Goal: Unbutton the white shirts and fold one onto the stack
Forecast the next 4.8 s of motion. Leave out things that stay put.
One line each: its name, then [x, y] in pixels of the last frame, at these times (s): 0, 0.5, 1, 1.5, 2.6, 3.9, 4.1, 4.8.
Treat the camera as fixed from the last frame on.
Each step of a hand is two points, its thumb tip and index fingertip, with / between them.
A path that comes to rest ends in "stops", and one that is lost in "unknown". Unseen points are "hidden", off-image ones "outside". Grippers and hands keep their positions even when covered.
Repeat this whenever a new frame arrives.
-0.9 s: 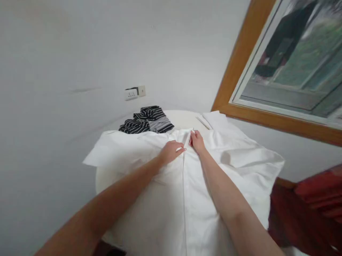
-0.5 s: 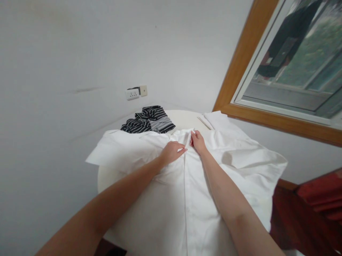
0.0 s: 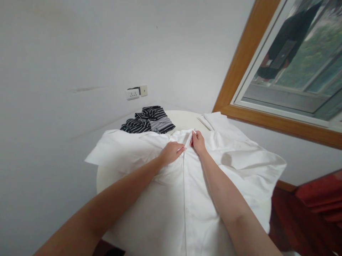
white button-up shirt: [182, 181] [183, 181] [183, 181] [183, 178] [179, 174] stops
left hand: [186, 149]/[185, 150] [187, 150]/[185, 148] [184, 147]/[184, 148] [183, 138]/[185, 138] [178, 154]/[182, 151] [182, 155]/[182, 154] stops
right hand: [193, 132]/[193, 135] [198, 131]/[197, 133] [206, 131]/[204, 133] [205, 121]/[204, 123] [185, 153]/[179, 148] [187, 151]/[184, 151] [186, 151]/[184, 152] [186, 153]/[188, 155]

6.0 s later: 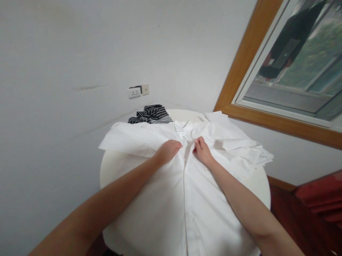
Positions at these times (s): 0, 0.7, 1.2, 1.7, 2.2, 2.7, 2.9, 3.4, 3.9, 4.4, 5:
left hand: [182, 147]/[182, 149] [180, 137]/[182, 135] [177, 149]/[180, 145] [177, 150]/[180, 149] [178, 151]/[181, 146] [179, 151]/[182, 150] [180, 152]/[182, 150] [182, 150]/[183, 151] stops
right hand: [195, 141]/[196, 145] [190, 133]/[189, 128] [185, 153]/[177, 145] [185, 151]/[179, 149] [185, 151]/[182, 149] [185, 149]/[184, 149] [185, 147]/[183, 148] [184, 146]/[183, 149] [187, 145]/[185, 148] [186, 146]/[185, 148] [186, 146]/[187, 150]

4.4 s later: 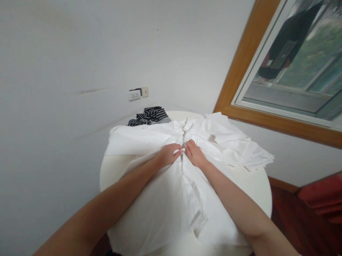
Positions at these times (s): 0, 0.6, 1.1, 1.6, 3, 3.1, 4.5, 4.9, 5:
left hand: [182, 151]/[182, 152] [183, 151]/[181, 153] [172, 138]/[172, 137] [170, 144]/[172, 139] [185, 164]/[185, 162] [185, 164]/[184, 162] [183, 164]/[184, 165] stops
right hand: [186, 147]/[184, 150] [186, 147]/[187, 151] [195, 140]/[197, 146] [185, 149]/[183, 148] [188, 153]/[191, 160] [187, 154]/[190, 161] [183, 171]/[189, 168] [185, 169]/[190, 171] [186, 170]/[190, 171]

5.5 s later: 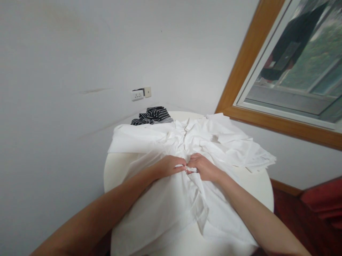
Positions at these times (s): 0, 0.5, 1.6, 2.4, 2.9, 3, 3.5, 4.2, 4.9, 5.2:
white button-up shirt: [183, 177] [183, 179] [183, 174] [183, 176] [182, 176] [182, 177] [182, 177] [182, 176] [175, 186] [175, 185]
left hand: [185, 168]/[185, 170] [186, 173]/[184, 175] [178, 149]/[181, 152] [174, 153]/[170, 144] [173, 153]/[169, 144] [173, 153]/[169, 144] [173, 154]/[169, 145] [170, 150]/[170, 148] [181, 153]/[174, 141] [180, 153]/[175, 142]
right hand: [187, 174]/[191, 175] [188, 177]/[193, 179] [196, 151]/[192, 153] [198, 154]/[205, 147] [198, 154]/[204, 147] [198, 153]/[204, 147] [198, 153]/[204, 147] [201, 156]/[196, 149] unknown

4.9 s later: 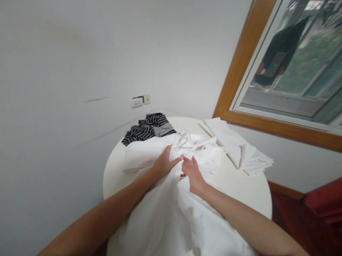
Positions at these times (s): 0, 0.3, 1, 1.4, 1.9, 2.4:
left hand: [180, 157]/[172, 146] [178, 158]/[173, 147] [175, 155]/[176, 147] [175, 154]/[175, 146] [176, 158]/[178, 150] [177, 160]/[178, 152]

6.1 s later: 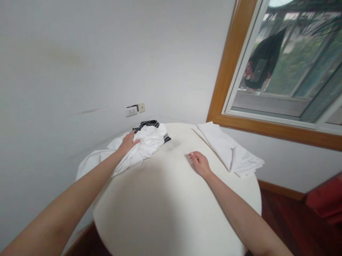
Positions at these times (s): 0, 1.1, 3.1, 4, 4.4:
folded white garment: [231, 150] [230, 150] [195, 176] [188, 171] [188, 170]
right hand: [192, 154]/[189, 158] [220, 151]/[220, 146] [213, 177]/[212, 164] [212, 152]/[208, 150] [199, 155]/[196, 150]

